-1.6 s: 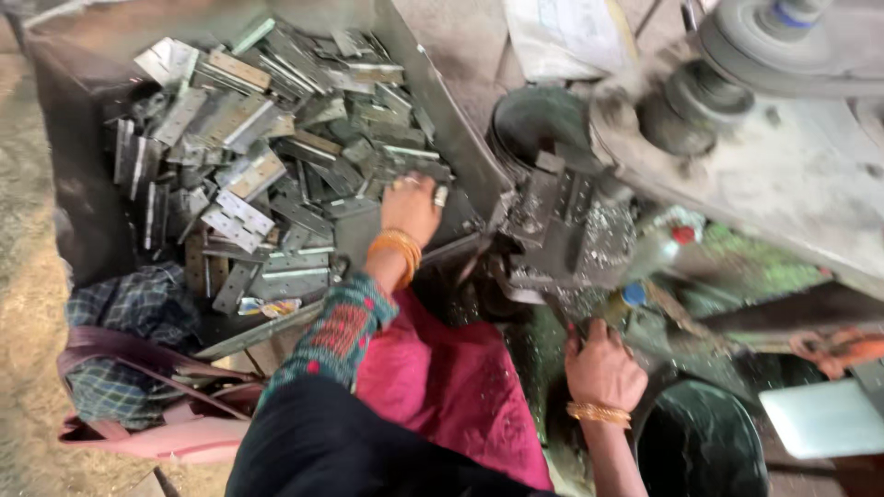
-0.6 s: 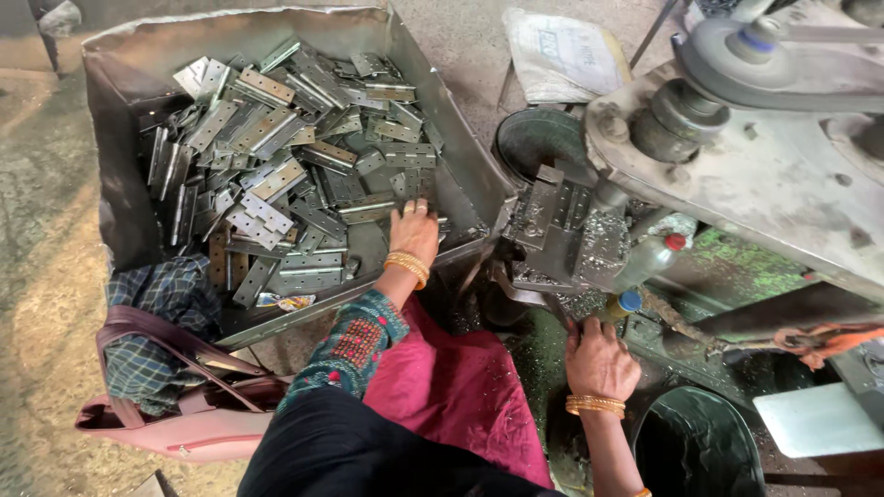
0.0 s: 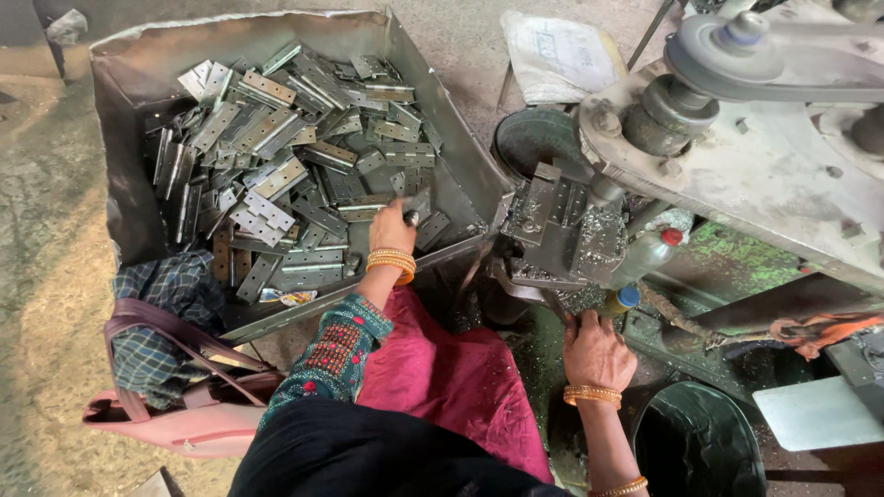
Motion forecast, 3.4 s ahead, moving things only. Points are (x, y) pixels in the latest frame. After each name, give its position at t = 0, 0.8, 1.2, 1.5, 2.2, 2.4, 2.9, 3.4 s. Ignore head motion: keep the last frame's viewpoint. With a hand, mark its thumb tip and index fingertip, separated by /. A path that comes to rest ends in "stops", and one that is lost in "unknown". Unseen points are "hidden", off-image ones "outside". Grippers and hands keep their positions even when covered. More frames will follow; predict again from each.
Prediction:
bent metal machine lever: (559, 309) (557, 312) (554, 330) (555, 337) (551, 354) (563, 326) (576, 299) (564, 303)
steel butt hinge: (417, 207) (519, 247) (548, 253) (556, 236) (560, 230) (557, 229) (576, 236) (576, 236)
left hand: (413, 221)/(407, 197) (510, 256)/(517, 245) (547, 287)/(542, 267) (558, 260)/(555, 231) (553, 264)/(551, 245) (550, 267)/(551, 246) (489, 295)/(480, 269) (390, 241)/(367, 214)
right hand: (571, 323)/(586, 325) (564, 325)/(582, 330) (555, 344)/(578, 338) (553, 355)/(570, 353) (549, 368)/(565, 371) (567, 343)/(584, 342) (568, 318)/(578, 317) (577, 321)/(583, 328)

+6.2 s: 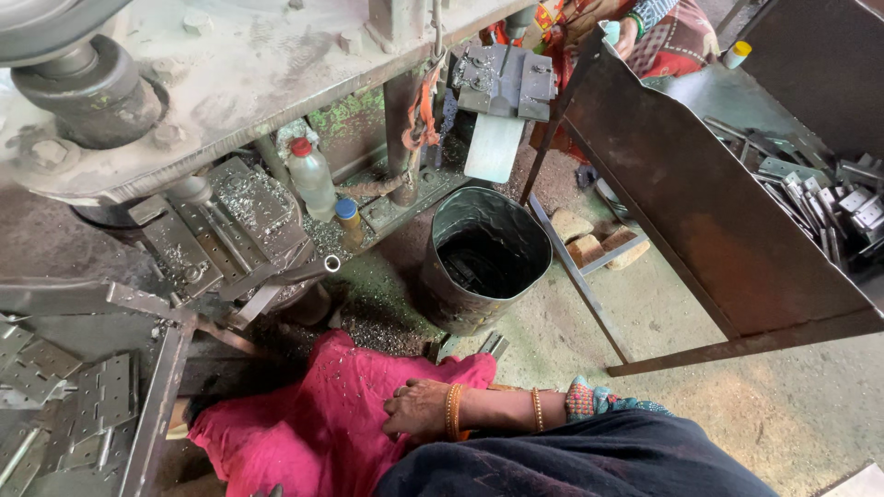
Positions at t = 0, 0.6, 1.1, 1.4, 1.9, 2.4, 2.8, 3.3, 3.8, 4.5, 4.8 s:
bent metal machine lever: (293, 276) (293, 276) (295, 274) (318, 267) (314, 262) (327, 264) (339, 287) (343, 296) (351, 308) (345, 298) (359, 311)
steel butt hinge: (218, 242) (218, 242) (218, 242) (218, 242) (218, 242) (218, 242) (218, 242) (227, 235) (225, 233) (212, 219) (206, 214)
left hand: (313, 478)/(280, 456) (356, 484)/(324, 456) (310, 486)/(281, 462) (329, 404)/(300, 402) (185, 370)/(126, 378) (193, 368)/(152, 367) (247, 290)/(186, 284) (256, 246)/(228, 238) (249, 251)/(237, 242) (233, 242)/(235, 238) (230, 235)/(223, 226)
right hand: (408, 449)/(401, 434) (418, 445)/(402, 449) (305, 276)/(309, 258) (321, 261)/(330, 257) (318, 245)/(300, 231) (335, 253)/(320, 243) (365, 294)/(370, 288) (355, 311)/(359, 293) (363, 324)/(365, 305) (363, 312)/(374, 298) (370, 335)/(378, 316)

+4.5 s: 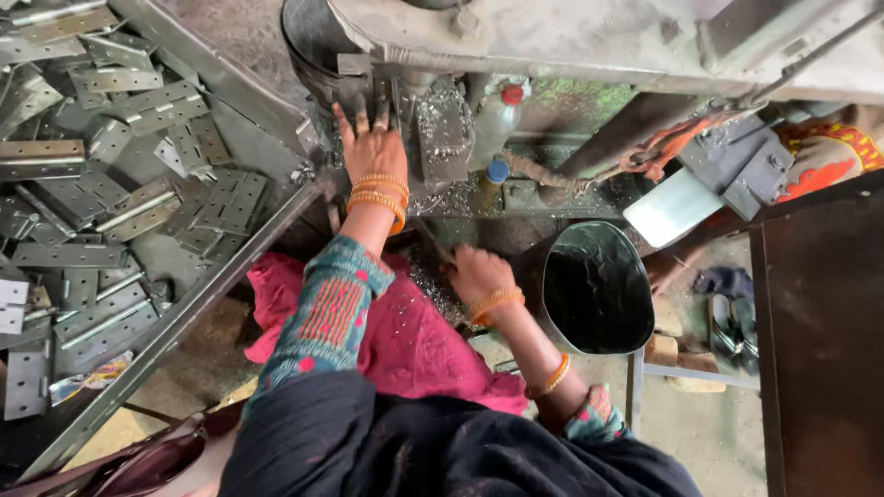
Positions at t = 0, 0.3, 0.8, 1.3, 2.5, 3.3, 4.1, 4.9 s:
bent metal machine lever: (435, 244) (437, 263) (434, 203) (429, 211) (438, 241) (441, 241) (452, 243) (434, 202)
steel butt hinge: (387, 105) (384, 96) (397, 179) (391, 162) (394, 143) (387, 118) (354, 146) hidden
steel butt hinge: (232, 202) (232, 202) (232, 202) (232, 202) (232, 202) (232, 202) (232, 202) (241, 179)
left hand: (391, 137)/(392, 134) (391, 128)/(389, 116) (385, 193)/(396, 179) (390, 185)/(387, 159) (403, 175)/(393, 157) (397, 152)/(394, 146) (366, 167)/(366, 139) (235, 170)/(224, 162)
right hand: (449, 271)/(466, 266) (440, 294)/(457, 283) (440, 212)/(457, 208) (444, 221)/(458, 212) (441, 272)/(459, 269) (444, 269)/(462, 267) (454, 267)/(473, 257) (440, 204)/(460, 203)

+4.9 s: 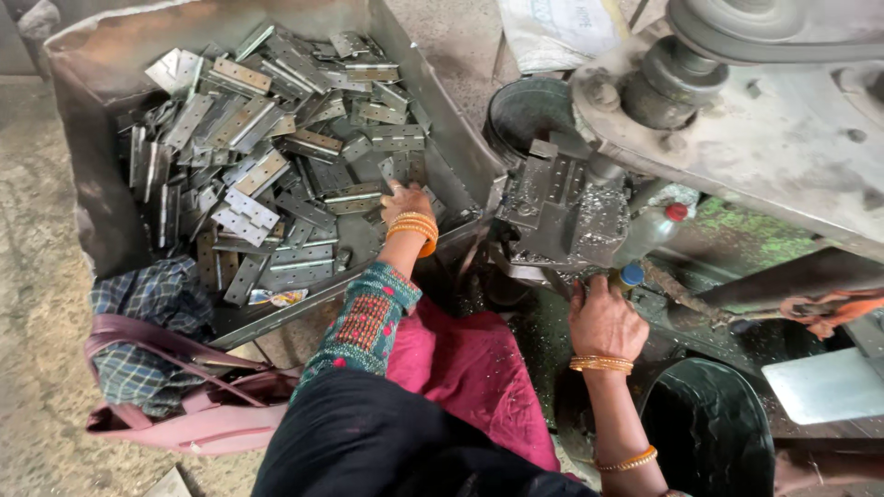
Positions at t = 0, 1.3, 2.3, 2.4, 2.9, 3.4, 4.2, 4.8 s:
bent metal machine lever: (561, 284) (571, 289) (554, 320) (546, 345) (545, 340) (547, 335) (559, 310) (557, 313)
steel butt hinge: (424, 207) (553, 233) (547, 220) (546, 219) (548, 213) (549, 192) (550, 234) (549, 222)
left hand: (418, 199)/(412, 191) (558, 263)/(566, 246) (555, 245)/(548, 229) (554, 249)/(547, 230) (551, 238)/(556, 223) (549, 227)/(555, 218) (555, 250)/(552, 240) (542, 253)/(542, 239)
right hand: (577, 285)/(595, 292) (575, 299)/(592, 299) (558, 349)/(576, 340) (539, 357)/(557, 356) (545, 360)/(566, 362) (548, 356)/(562, 353) (563, 327)/(579, 319) (566, 329)/(584, 321)

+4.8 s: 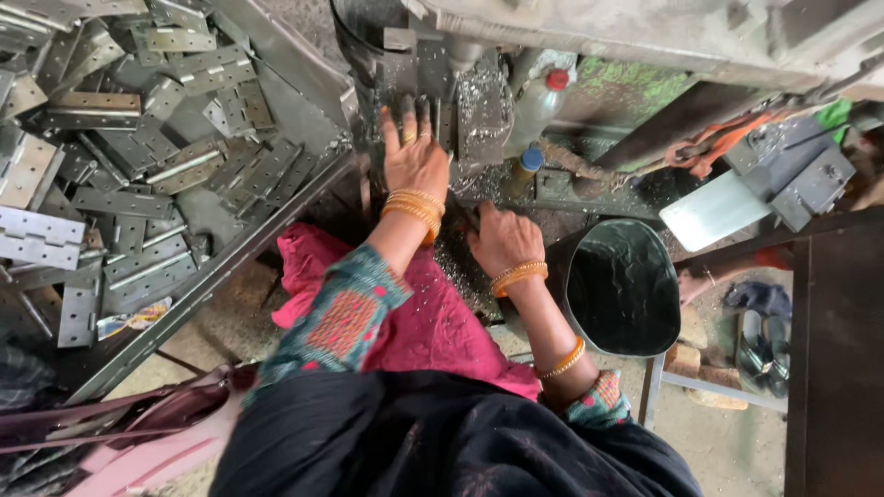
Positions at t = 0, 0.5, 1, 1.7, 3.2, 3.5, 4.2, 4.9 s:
bent metal machine lever: (463, 218) (468, 231) (475, 241) (474, 242) (467, 188) (466, 247) (470, 231) (466, 244)
steel butt hinge: (427, 123) (425, 108) (427, 85) (415, 107) hidden hidden hidden hidden
steel butt hinge: hidden hidden hidden hidden (429, 141) (432, 113) (431, 91) (426, 82)
left hand: (432, 160)/(429, 144) (434, 148)/(432, 134) (434, 121)/(434, 107) (429, 126)/(429, 102) (440, 168)/(435, 156) (441, 140)/(434, 131) (437, 131)/(437, 115) (433, 114)/(431, 95)
right hand: (475, 231)/(491, 218) (473, 250)/(494, 248) (473, 258)/(490, 252) (475, 263)/(496, 254) (472, 187)/(494, 178) (469, 262)/(487, 255) (471, 252)/(491, 251) (458, 267)/(480, 263)

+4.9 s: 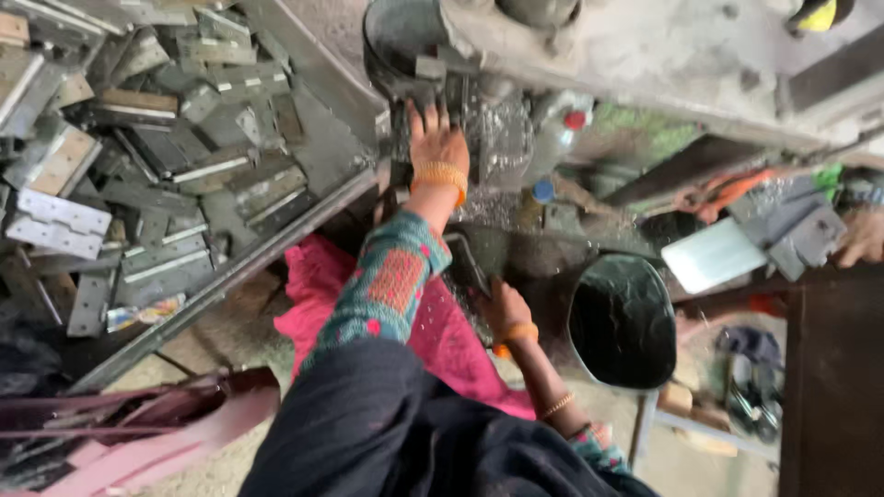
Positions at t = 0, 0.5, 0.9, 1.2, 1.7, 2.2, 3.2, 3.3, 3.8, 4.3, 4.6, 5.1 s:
bent metal machine lever: (472, 266) (495, 224) (491, 224) (482, 256) (475, 272) (477, 270) (471, 259) (471, 271) (475, 269) (482, 217) (481, 217) (476, 223)
steel butt hinge: (447, 110) (460, 136) (443, 161) (454, 138) (447, 145) (449, 139) (451, 114) (447, 122) (449, 114) hidden hidden hidden
steel butt hinge: hidden hidden hidden hidden hidden hidden hidden hidden hidden (281, 165) (282, 163) (393, 191)
left hand: (452, 141)/(450, 123) (472, 164)/(477, 143) (460, 188)/(446, 175) (473, 166)/(457, 148) (464, 180)/(451, 149) (457, 170)/(454, 161) (447, 152)/(448, 143) (450, 155)/(453, 137) (458, 144)/(460, 115) (297, 181)/(283, 164) (288, 164)/(286, 169) (379, 186)/(384, 173)
right hand: (464, 288)/(484, 286) (498, 224)/(507, 217) (500, 227)/(508, 223) (485, 268)/(508, 260) (469, 283)/(485, 279) (477, 285)/(493, 285) (474, 276)/(492, 272) (471, 287)/(486, 277) (467, 286)/(486, 285) (498, 227)/(513, 227) (502, 219)/(515, 226) (497, 232)/(509, 240)

